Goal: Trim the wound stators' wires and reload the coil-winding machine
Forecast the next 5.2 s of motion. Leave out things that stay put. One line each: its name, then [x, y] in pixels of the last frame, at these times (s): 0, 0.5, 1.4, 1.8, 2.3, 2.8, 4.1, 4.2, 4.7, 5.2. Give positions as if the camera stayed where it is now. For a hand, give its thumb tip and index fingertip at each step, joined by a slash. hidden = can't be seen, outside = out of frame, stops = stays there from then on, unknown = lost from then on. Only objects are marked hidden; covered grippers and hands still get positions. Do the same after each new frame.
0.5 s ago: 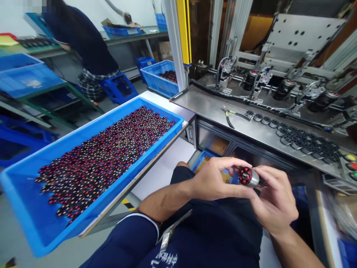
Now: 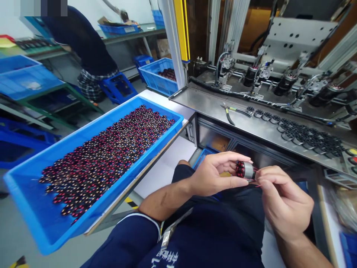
wound stator with red wire: [245, 170] [242, 178] [203, 151] [203, 150] [222, 154] [223, 158] [225, 164] [225, 165] [225, 167] [228, 170]
green and black wire cutters: [231, 112] [231, 112] [227, 110] [239, 109] [237, 184] [231, 182] [235, 178] [235, 179] [233, 179] [239, 174]
left hand: [249, 190]/[253, 163] [241, 188]/[260, 174] [205, 150]/[207, 146] [206, 149]/[207, 144] [227, 164]/[226, 148] [228, 169]/[226, 150] [227, 170]/[231, 160] [228, 172]/[232, 161] [226, 174]/[231, 162] [228, 177]/[230, 165]
right hand: [259, 180]/[258, 184] [261, 186]/[258, 190] [224, 117]/[229, 109] [241, 107]/[238, 110] [235, 198]/[236, 176] [233, 195]/[233, 174] [236, 192]/[236, 171] [236, 193]/[236, 171] [235, 193]/[234, 172] [239, 190]/[240, 169]

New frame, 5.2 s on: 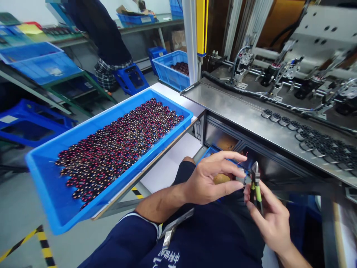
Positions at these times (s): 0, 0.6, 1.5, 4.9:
wound stator with red wire: [242, 181] [239, 171] [236, 170] hidden
green and black wire cutters: [256, 188] [263, 211] [258, 205] [214, 103]
left hand: [241, 189]/[246, 177] [235, 182]/[247, 174] [234, 179]/[238, 170] [301, 150]/[311, 146]
right hand: [249, 201]/[253, 179] [263, 233]/[256, 199] [255, 224]/[246, 192] outside

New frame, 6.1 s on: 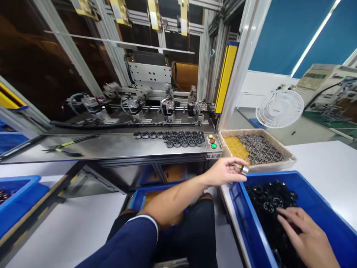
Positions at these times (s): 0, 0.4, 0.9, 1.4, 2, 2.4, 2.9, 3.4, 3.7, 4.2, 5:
silver stator core: [244, 170] [252, 234] [248, 229] [240, 231] [240, 230] [230, 207] [226, 209] [239, 231] [238, 232] [239, 236] [158, 145]
black plastic end cap: hidden [259, 244] [254, 235] [246, 240] [240, 236] [228, 211] [221, 208] [233, 228] [233, 229] [234, 232] hidden
black plastic end cap: hidden hidden hidden hidden hidden hidden [267, 205] [246, 235] [244, 236] [245, 240] hidden
left hand: [250, 179]/[248, 165] outside/[260, 226] [254, 263]/[254, 222] [244, 257]/[247, 223] [241, 246]/[252, 227] [237, 223]/[239, 207] [231, 230]/[235, 204] [244, 264]/[249, 223] [245, 266]/[249, 226] outside/[252, 231] [165, 149]/[167, 144]
right hand: [282, 217]/[278, 211] [265, 241]/[261, 235] [258, 245]/[258, 229] [252, 250]/[251, 235] [240, 238]/[242, 212] [279, 203]/[290, 219] [267, 214]/[270, 214] [247, 243]/[247, 243] [247, 241]/[245, 231] [248, 245]/[244, 232] unknown

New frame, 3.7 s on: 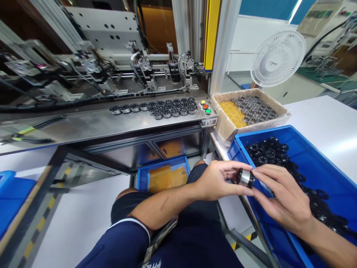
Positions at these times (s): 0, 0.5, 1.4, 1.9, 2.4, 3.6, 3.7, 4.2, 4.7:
silver stator core: [245, 178] [246, 181] [146, 116] [145, 114] stops
silver stator core: hidden hidden hidden hidden hidden [248, 178] [248, 179] [247, 174] [238, 172]
black plastic end cap: [239, 176] [241, 179] hidden hidden [144, 109] stops
black plastic end cap: hidden hidden hidden hidden hidden [254, 183] [255, 183] [249, 178] [232, 173]
left hand: [254, 201]/[254, 172] [255, 208]/[257, 175] [155, 119]/[156, 114] [161, 112]/[160, 104] unknown

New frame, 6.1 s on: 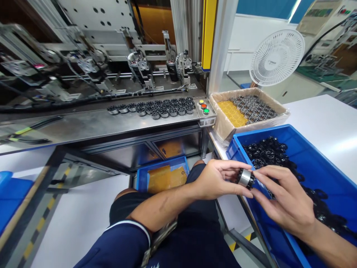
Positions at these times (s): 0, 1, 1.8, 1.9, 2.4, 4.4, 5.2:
silver stator core: [245, 178] [244, 178] [244, 179] [244, 180] [248, 182] [133, 114] [133, 114]
black plastic end cap: [239, 176] [239, 177] [239, 177] [238, 177] [250, 187] hidden hidden
left hand: [252, 209]/[251, 170] [253, 202]/[251, 173] [251, 204]/[252, 174] [250, 204]/[252, 173] [248, 199]/[261, 168] [254, 113]/[253, 109] [226, 154]/[230, 134]
right hand: [254, 186]/[252, 175] [251, 187]/[252, 177] [251, 189]/[253, 178] [251, 189]/[251, 178] [252, 186]/[251, 160] [257, 168]/[256, 172] unknown

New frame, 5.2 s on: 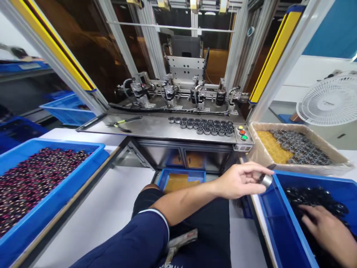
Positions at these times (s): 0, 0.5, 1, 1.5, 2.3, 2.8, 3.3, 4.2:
silver stator core: [266, 180] [285, 225] [292, 233] [289, 225] [279, 210] [290, 227] [288, 227] [288, 231]
black plastic end cap: hidden [299, 240] [301, 241] [291, 232] [271, 208] [283, 223] [282, 223] [281, 225]
left hand: [272, 193]/[277, 173] [295, 265]/[297, 220] outside/[306, 230] [296, 242]/[304, 220] [290, 232]/[291, 206] [307, 261]/[307, 222] outside/[304, 227] outside/[305, 234]

